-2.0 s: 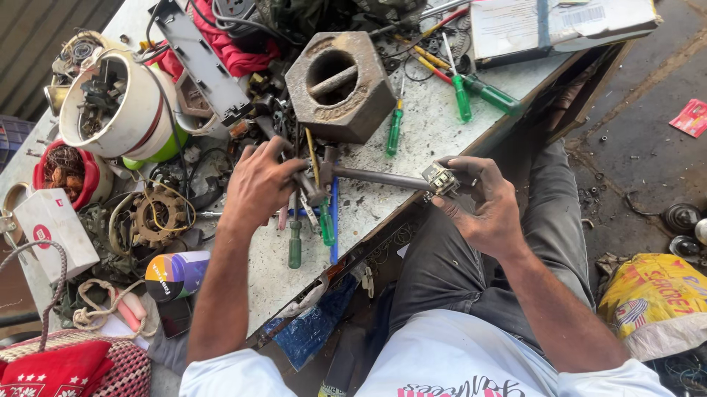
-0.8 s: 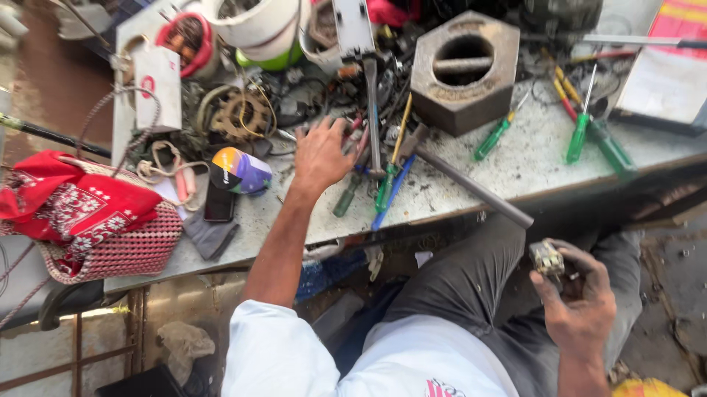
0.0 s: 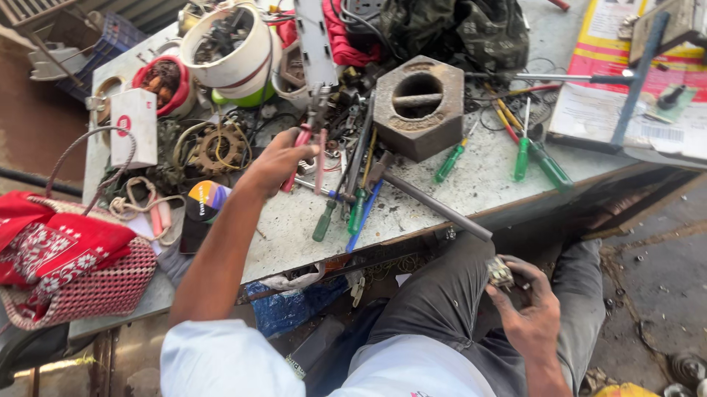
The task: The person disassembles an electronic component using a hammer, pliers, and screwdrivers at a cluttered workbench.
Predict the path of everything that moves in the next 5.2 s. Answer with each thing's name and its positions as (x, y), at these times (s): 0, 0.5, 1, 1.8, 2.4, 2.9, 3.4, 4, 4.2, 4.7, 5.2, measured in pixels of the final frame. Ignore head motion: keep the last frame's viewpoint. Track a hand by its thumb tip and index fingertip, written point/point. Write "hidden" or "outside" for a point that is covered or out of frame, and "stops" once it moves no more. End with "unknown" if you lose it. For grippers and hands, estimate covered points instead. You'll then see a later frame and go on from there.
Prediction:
small cube-shaped electronic relay: (499, 271) (490, 230) (496, 234) (490, 240) (490, 258) (484, 260) (487, 259) (478, 262) (478, 254) (483, 246) (483, 250)
red-handled pliers: (313, 132) (388, 214) (425, 244) (418, 246) (414, 265) (406, 262) (410, 259) (397, 252) (399, 249) (404, 250) (405, 249)
left hand: (317, 148)/(316, 143) (376, 264)/(403, 215) (406, 284)/(418, 256) (397, 277)/(412, 251) (398, 292)/(403, 265) (392, 281)/(395, 252) (393, 265)/(391, 248) (388, 250)/(386, 231) (390, 259)/(386, 236) (377, 260)/(397, 212) (380, 255)/(395, 214)
right hand: (489, 289)/(507, 267) (475, 244)/(500, 219) (479, 246)/(507, 222) (477, 253)/(499, 232) (479, 272)/(497, 253) (475, 274)/(493, 255) (479, 271)/(496, 253) (467, 275)/(490, 243) (469, 273)/(487, 233) (473, 263)/(494, 228) (469, 267)/(494, 232)

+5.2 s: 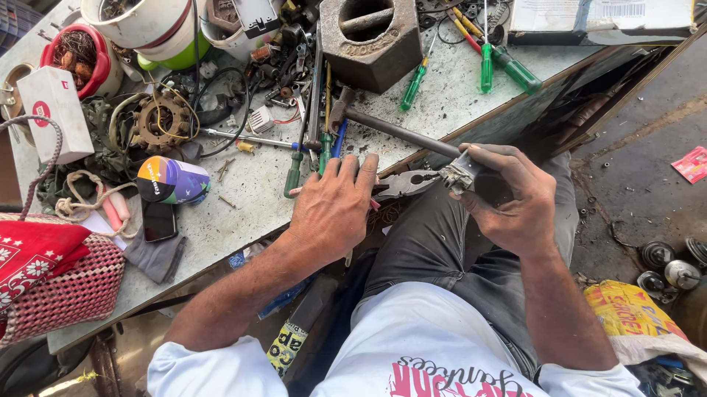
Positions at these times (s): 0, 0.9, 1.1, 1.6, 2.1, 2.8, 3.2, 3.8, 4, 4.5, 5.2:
small cube-shaped electronic relay: (461, 173) (470, 175) (466, 171) (460, 174) (457, 181) (362, 55) (358, 41) (374, 49) (377, 44) stops
red-handled pliers: (381, 187) (382, 203) (378, 197) (378, 189) (377, 191) (299, 90) (300, 70) (311, 77) (311, 73) stops
metal claw hammer: (394, 130) (394, 130) (394, 130) (394, 130) (394, 130) (394, 130) (398, 122) (443, 31) (525, 20) (428, 29) outside
left hand: (358, 201)/(366, 156) (365, 221)/(370, 194) (364, 213)/(369, 177) (355, 207)/(367, 154) (353, 202)/(369, 154) (290, 93)/(283, 86) (298, 81)/(292, 68) (303, 72)/(297, 72) (303, 68)/(296, 69) (300, 79)/(292, 70) (297, 68)/(290, 68)
right hand: (449, 194)/(469, 151) (469, 198)/(462, 151) (458, 193)/(458, 149) (448, 194)/(457, 151) (448, 201)/(454, 156) (432, 139)/(445, 98) (437, 143)/(429, 122) (490, 69)/(483, 39) (507, 18)/outside (520, 33)/(517, 3) (480, 59)/(478, 42)

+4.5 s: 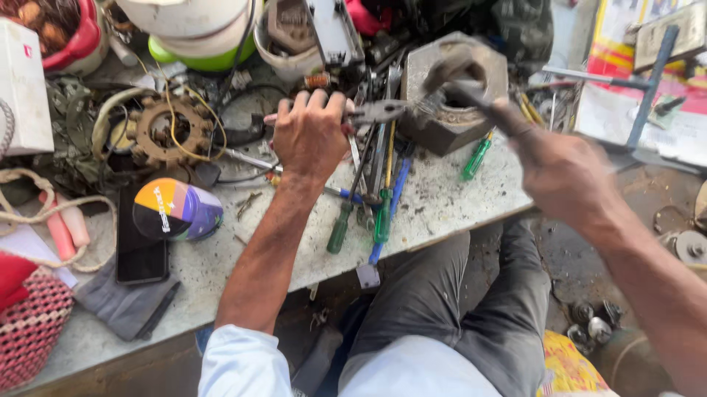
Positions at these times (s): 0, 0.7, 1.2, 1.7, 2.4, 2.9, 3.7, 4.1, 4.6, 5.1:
small cube-shaped electronic relay: (428, 103) (431, 103) (451, 199) (471, 298) hidden hidden (482, 170) (485, 156) (473, 106) (473, 106)
red-handled pliers: (353, 115) (356, 115) (350, 116) (343, 97) (313, 108) (339, 120) (362, 94) (369, 88) (381, 113) (392, 119)
metal claw hammer: (497, 112) (658, 128) (672, 173) (567, 215) (543, 194) stops
left hand: (344, 121)/(338, 110) (345, 110)/(337, 108) (345, 119)/(337, 110) (316, 106)/(331, 87) (303, 126)/(307, 110) (327, 122)/(328, 113) (367, 114)/(357, 100) (356, 129)/(367, 85) (373, 130)/(378, 116) (380, 143)/(385, 118)
right hand: (594, 150)/(594, 122) (559, 164)/(557, 147) (630, 183)/(633, 170) (563, 241)/(571, 221) (533, 253)/(537, 253) (497, 318)/(506, 289) (508, 194)/(499, 157) (482, 183)/(507, 131) (449, 133)/(491, 85) (446, 135)/(483, 101)

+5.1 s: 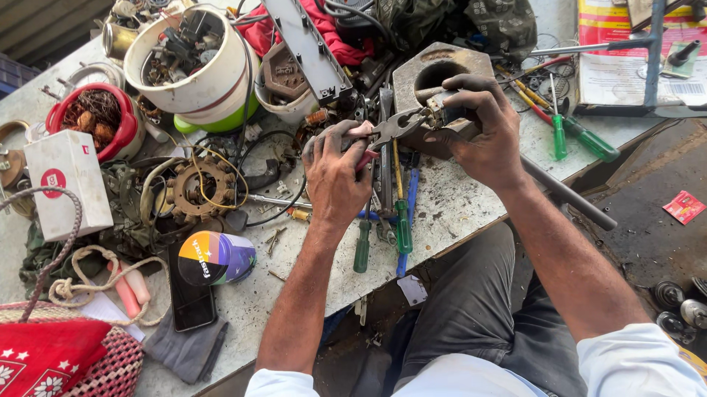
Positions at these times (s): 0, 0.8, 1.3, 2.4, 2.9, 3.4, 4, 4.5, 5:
small cube-shaped electronic relay: (444, 109) (459, 108) (454, 106) (450, 118) (449, 119) (450, 122) (439, 135) (441, 137) (414, 100)
red-handled pliers: (373, 137) (351, 132) (373, 134) (375, 138) (375, 141) (376, 150) (367, 159) (369, 160) (348, 142)
left hand: (368, 160)/(367, 137) (347, 154)/(353, 145) (371, 161)/(366, 135) (362, 151)/(367, 131) (362, 151)/(369, 134) (373, 156)/(346, 121) (350, 166)/(348, 145) (354, 167)/(354, 145) (347, 152)/(329, 142)
right hand: (423, 141)/(446, 104) (439, 131)/(477, 99) (436, 127)/(461, 92) (440, 135)/(447, 104) (442, 132)/(436, 109) (453, 129)/(443, 108) (439, 157)/(436, 118) (445, 158)/(438, 125) (459, 133)/(470, 102)

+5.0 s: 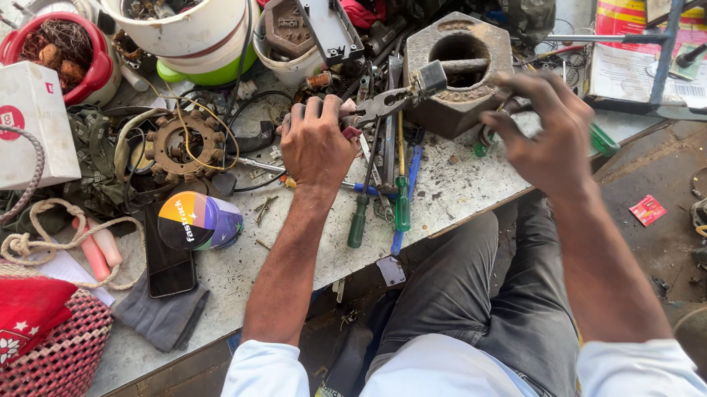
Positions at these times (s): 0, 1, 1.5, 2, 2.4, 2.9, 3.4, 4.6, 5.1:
red-handled pliers: (357, 115) (358, 109) (359, 108) (357, 102) (356, 105) (366, 106) stops
metal claw hammer: hidden (518, 92) (599, 30) (488, 62) (522, 43) (506, 58) (493, 71) (568, 49) (539, 72)
left hand: (354, 126)/(337, 112) (353, 105)/(338, 106) (349, 102)/(336, 105) (349, 107)/(335, 101) (358, 119)/(338, 103) (358, 104)/(342, 104) (354, 108)/(339, 107) (344, 98)/(337, 98) (364, 115)/(338, 98)
right hand: (478, 116)/(495, 85) (550, 102)/(544, 76) (593, 35)/(574, 48) (572, 50)/(553, 44) (553, 51)/(528, 38) (569, 73)/(572, 52) (524, 97)/(507, 65) (576, 84)/(576, 79) (541, 92)/(539, 94)

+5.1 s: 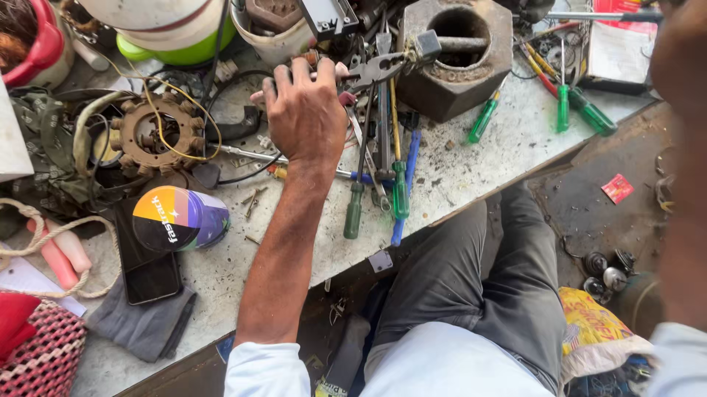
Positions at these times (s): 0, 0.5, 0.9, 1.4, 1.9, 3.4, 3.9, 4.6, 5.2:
small cube-shaped electronic relay: (423, 47) (424, 53) (420, 49) (420, 57) (420, 57) (406, 44) (397, 71) (438, 122) (447, 127)
red-handled pliers: (349, 79) (350, 86) (347, 85) (348, 87) (347, 87) (331, 78) (331, 88) (360, 112) (364, 119)
metal claw hammer: (532, 47) (504, 69) (501, 71) (538, 53) hidden (518, 94) (461, 174) (477, 161) (477, 161)
left hand: (348, 95)/(321, 76) (329, 85)/(321, 78) (334, 84)/(322, 78) (331, 84)/(319, 84) (342, 104)/(318, 84) (310, 79)/(308, 70) (321, 100)/(329, 72) (351, 108)/(359, 90) (350, 115)/(362, 99)
right hand: (533, 70)/(530, 72) (549, 76)/(545, 73) (536, 89)/(535, 91) (591, 87)/(589, 77) (587, 87)/(576, 75) (509, 142)/(529, 88) (491, 199)/(463, 166) (478, 148)/(493, 112) (480, 111)/(479, 102)

